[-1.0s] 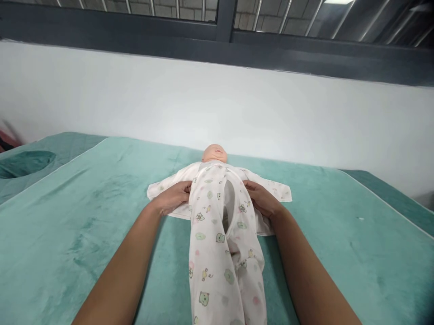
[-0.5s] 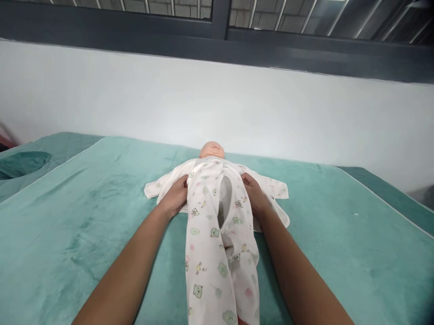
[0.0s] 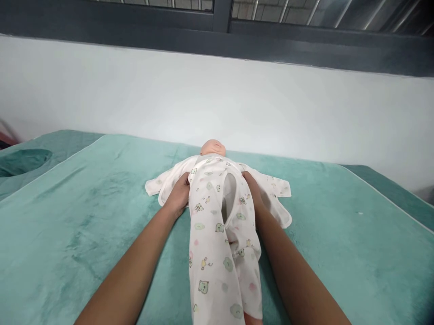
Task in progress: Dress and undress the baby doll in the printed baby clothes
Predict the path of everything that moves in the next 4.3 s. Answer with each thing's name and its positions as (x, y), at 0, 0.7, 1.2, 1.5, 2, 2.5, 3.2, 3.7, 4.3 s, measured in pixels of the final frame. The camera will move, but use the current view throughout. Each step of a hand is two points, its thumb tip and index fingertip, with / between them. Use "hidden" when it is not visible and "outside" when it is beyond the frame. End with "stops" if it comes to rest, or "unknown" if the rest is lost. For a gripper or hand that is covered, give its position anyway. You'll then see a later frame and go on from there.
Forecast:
printed baby pants: (222, 235) (220, 236) (220, 234) (217, 233) (217, 231) (214, 233) (210, 239) (212, 233) (209, 246)
left hand: (201, 186)/(200, 183) (190, 175)/(195, 172) (190, 170)/(194, 173) (187, 169)/(191, 171) (196, 168)/(193, 172) (192, 167)/(191, 169) (189, 179)/(195, 171) outside/(201, 316) outside
right hand: (239, 183)/(238, 181) (238, 178)/(234, 176) (236, 173)/(232, 169) (230, 169)/(230, 172) (226, 160)/(229, 163) (211, 162)/(212, 162) (221, 217)/(216, 202) outside outside

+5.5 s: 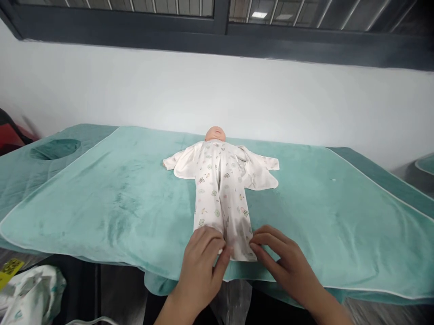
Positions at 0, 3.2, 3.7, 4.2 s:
left hand: (226, 247)/(228, 248) (210, 182)/(212, 176) (203, 179)/(206, 179) (196, 187)/(203, 191)

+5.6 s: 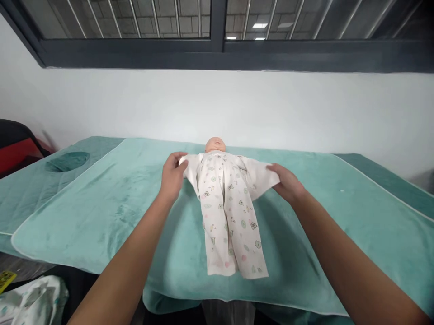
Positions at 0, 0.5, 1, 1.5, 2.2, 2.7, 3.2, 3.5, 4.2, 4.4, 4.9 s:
printed baby shirt: (224, 169) (222, 176) (223, 179) stops
left hand: (189, 162)/(189, 156) (208, 172)/(207, 170) (218, 153)/(216, 150) (211, 146)/(211, 149) (217, 149)/(219, 151) (219, 145)/(219, 147) (219, 144)/(219, 146) (218, 146)/(217, 149) (221, 147)/(218, 145) (221, 148)/(218, 146) (219, 150)/(218, 147)
right hand: (265, 167)/(267, 172) (241, 178)/(241, 183) (222, 153)/(227, 156) (223, 147)/(223, 152) (224, 147)/(222, 150) (222, 145)/(219, 148) (218, 150)/(215, 153) (220, 149)/(218, 152) stops

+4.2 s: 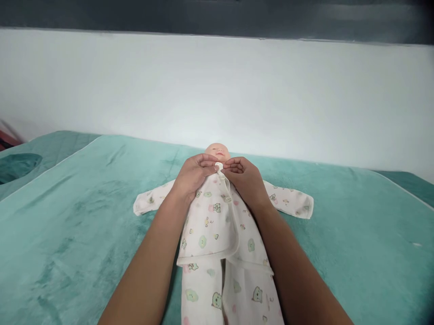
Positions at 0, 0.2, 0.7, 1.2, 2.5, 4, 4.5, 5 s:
left hand: (224, 168)/(219, 162) (224, 169)/(219, 162) (220, 170)/(220, 164) (219, 165)/(221, 165) (223, 183)/(224, 185) (220, 182)/(224, 177) (226, 182)/(225, 175) (221, 190)/(223, 176)
right hand: (224, 171)/(227, 165) (224, 171)/(225, 166) (224, 171)/(222, 166) (224, 170)/(221, 166) (228, 193)/(236, 199) (229, 188)/(226, 185) (222, 193)/(221, 186) (227, 191)/(225, 183)

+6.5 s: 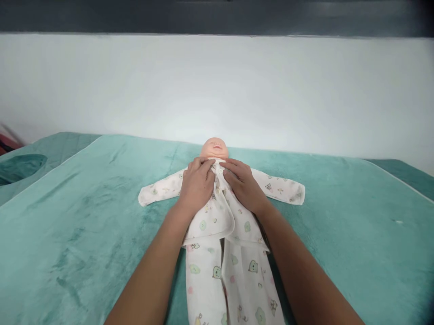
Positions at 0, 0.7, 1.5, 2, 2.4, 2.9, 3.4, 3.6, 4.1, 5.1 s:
left hand: (209, 171)/(218, 162) (209, 169)/(217, 162) (209, 170)/(220, 162) (224, 193)/(219, 195) (225, 192)/(220, 197) (228, 191)/(223, 196) (230, 190)/(223, 193) (231, 190)/(224, 194) (230, 188)/(225, 191) (232, 193)/(226, 193)
right hand: (225, 173)/(218, 167) (225, 170)/(216, 167) (225, 173)/(218, 162) (226, 182)/(237, 196) (230, 184)/(234, 191) (230, 189)/(229, 191) (234, 187)/(229, 183) (239, 185)/(236, 180) (236, 186)/(233, 182) (226, 195)/(231, 188)

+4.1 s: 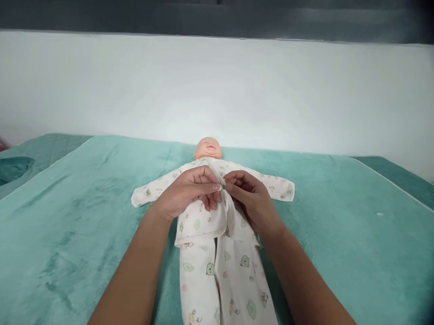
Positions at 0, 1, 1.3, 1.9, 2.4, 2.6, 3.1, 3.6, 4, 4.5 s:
printed baby shirt: (216, 199) (215, 199) (214, 198) (212, 198) (211, 198) (211, 198) (211, 199) (212, 200) (211, 199) (213, 207)
left hand: (222, 186)/(216, 189) (224, 191)/(218, 191) (219, 193)/(219, 190) (211, 191)/(216, 187) (215, 190)/(215, 187) (212, 191)/(216, 186) (218, 193)/(216, 188) (216, 198)/(214, 197) (209, 236)/(207, 227) (191, 257)/(194, 261)
right hand: (227, 184)/(225, 180) (219, 193)/(223, 186) (216, 193)/(222, 188) (217, 195)/(220, 186) (216, 194)/(220, 186) (216, 195)/(218, 186) (220, 192)/(219, 185) (226, 184)/(225, 185) (231, 244)/(227, 226) (242, 250)/(235, 243)

